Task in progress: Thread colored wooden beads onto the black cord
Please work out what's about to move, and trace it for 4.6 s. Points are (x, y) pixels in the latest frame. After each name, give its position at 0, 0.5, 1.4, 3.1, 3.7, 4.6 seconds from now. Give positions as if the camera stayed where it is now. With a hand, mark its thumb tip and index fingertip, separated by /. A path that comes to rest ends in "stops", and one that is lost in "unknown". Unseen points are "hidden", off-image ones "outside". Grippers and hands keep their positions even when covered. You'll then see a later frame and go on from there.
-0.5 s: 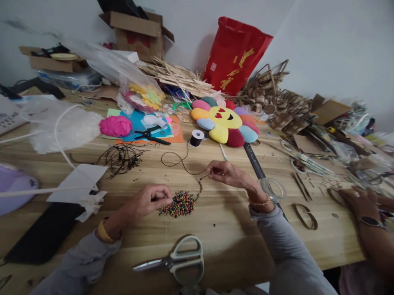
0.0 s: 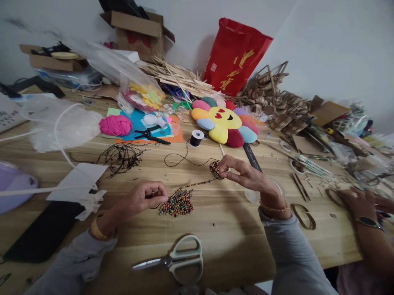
black cord strung with colored beads: (195, 184) (189, 190) (192, 197) (169, 214) (171, 226) (170, 227)
left hand: (169, 199)/(163, 202) (186, 194)/(185, 188) (193, 207)/(193, 209) (173, 208)/(171, 220) (177, 221)/(173, 235) (175, 221)/(172, 236)
right hand: (221, 173)/(221, 177) (202, 181)/(201, 185) (200, 178)/(201, 181) unknown

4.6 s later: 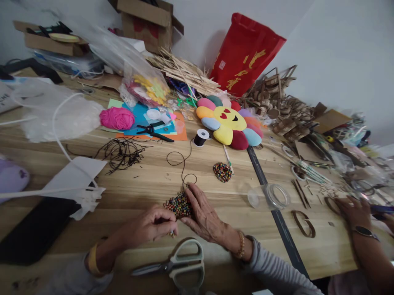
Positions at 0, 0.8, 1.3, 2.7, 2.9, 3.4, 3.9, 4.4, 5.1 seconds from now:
black cord strung with colored beads: (173, 232) (164, 224) (167, 224) (207, 217) (204, 215) (199, 217) (193, 215) (192, 215) (193, 210)
pile of loose colored wooden beads: (178, 206) (168, 205) (164, 198) (180, 203) stops
left hand: (179, 225)/(174, 241) (169, 217)/(167, 231) (174, 218)/(171, 232) (192, 231)/(192, 229) (182, 229)/(186, 222) (169, 234)/(179, 225) (161, 233)/(172, 227) (160, 232)/(162, 239) (157, 228)/(157, 236)
right hand: (182, 220)/(187, 190) (158, 219)/(163, 187) (158, 217)/(160, 187) (221, 198)/(219, 201) (221, 196)/(220, 198) (224, 199)/(217, 201) (219, 199)/(219, 203) (219, 201)/(218, 204) (220, 200)/(217, 199)

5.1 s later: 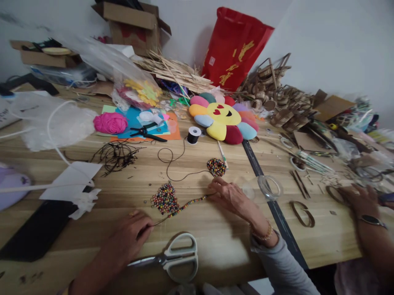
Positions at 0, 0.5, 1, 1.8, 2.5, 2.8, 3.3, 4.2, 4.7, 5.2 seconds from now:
black cord strung with colored beads: (185, 206) (184, 206) (183, 206) (184, 210) (184, 215) (182, 221) (178, 223) (177, 233) (177, 230) (183, 214)
left hand: (150, 225)/(152, 232) (148, 227)/(147, 234) (147, 223)/(144, 230) (156, 218)/(151, 225) (173, 215)/(172, 217) (173, 211)/(175, 214) (182, 216)/(181, 219) (181, 216)/(181, 220) (177, 212)/(178, 216) (167, 205)/(166, 193)
right hand: (213, 195)/(210, 194) (209, 194)/(209, 199) (208, 194)/(208, 197) (206, 202)/(207, 202) (199, 205)/(199, 206) (194, 212)/(194, 214) (181, 214)/(181, 217) (182, 214)/(180, 217) (191, 212)/(188, 216) (204, 204)/(201, 206)

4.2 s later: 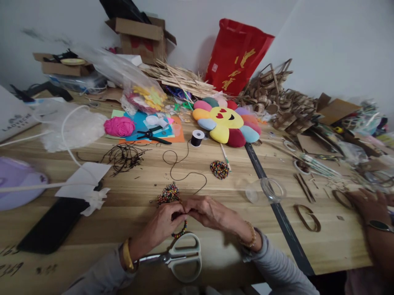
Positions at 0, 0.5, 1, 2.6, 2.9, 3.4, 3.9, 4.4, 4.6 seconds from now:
black cord strung with colored beads: (182, 232) (182, 229) (188, 214) (186, 213) (187, 213) (182, 220) (182, 225) (187, 219) (188, 216)
left hand: (186, 215)/(186, 220) (182, 212)/(183, 216) (172, 204)/(171, 193) (171, 209)/(169, 214) (174, 208)/(174, 212) (173, 216)/(171, 221) (176, 211)/(174, 217) stops
right hand: (187, 214)/(185, 217) (195, 212)/(192, 216) (207, 205)/(204, 206) (202, 193)/(201, 194) (205, 190)/(204, 192) (188, 206)/(187, 204) (176, 209)/(178, 208) (197, 195)/(197, 197) (199, 197)/(197, 197)

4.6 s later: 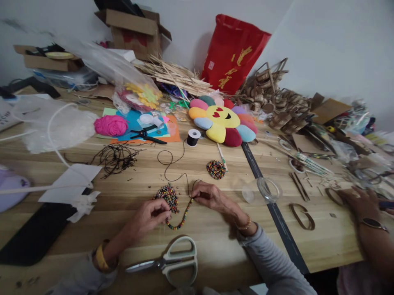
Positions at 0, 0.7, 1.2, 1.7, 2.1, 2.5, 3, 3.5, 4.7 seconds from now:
black cord strung with colored beads: (183, 219) (183, 217) (182, 217) (181, 218) (180, 219) (179, 219) (179, 220) stops
right hand: (194, 199)/(193, 199) (195, 199)/(191, 198) (193, 202)/(191, 204) (193, 202)/(190, 203) (191, 205)/(190, 207) (191, 205)/(190, 207) (190, 208)/(190, 211) (189, 211)/(188, 212) (187, 215)/(186, 216)

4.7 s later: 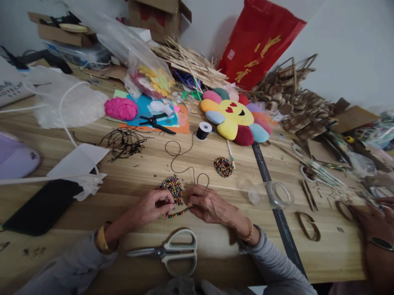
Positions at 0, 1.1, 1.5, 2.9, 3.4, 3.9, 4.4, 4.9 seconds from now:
black cord strung with colored beads: (179, 213) (175, 215) (175, 215) (172, 215) (170, 215) (168, 215) stops
left hand: (173, 206)/(171, 210) (173, 207)/(170, 211) (173, 206)/(170, 211) (171, 206)/(169, 209) (170, 205)/(168, 208) (169, 206)/(168, 208) (164, 205)/(164, 209) (162, 206)/(161, 210)
right hand: (191, 208)/(189, 210) (183, 214)/(183, 216) (182, 216)/(180, 216) (178, 218)/(177, 219) (178, 218)/(178, 219) (173, 218)/(171, 219) stops

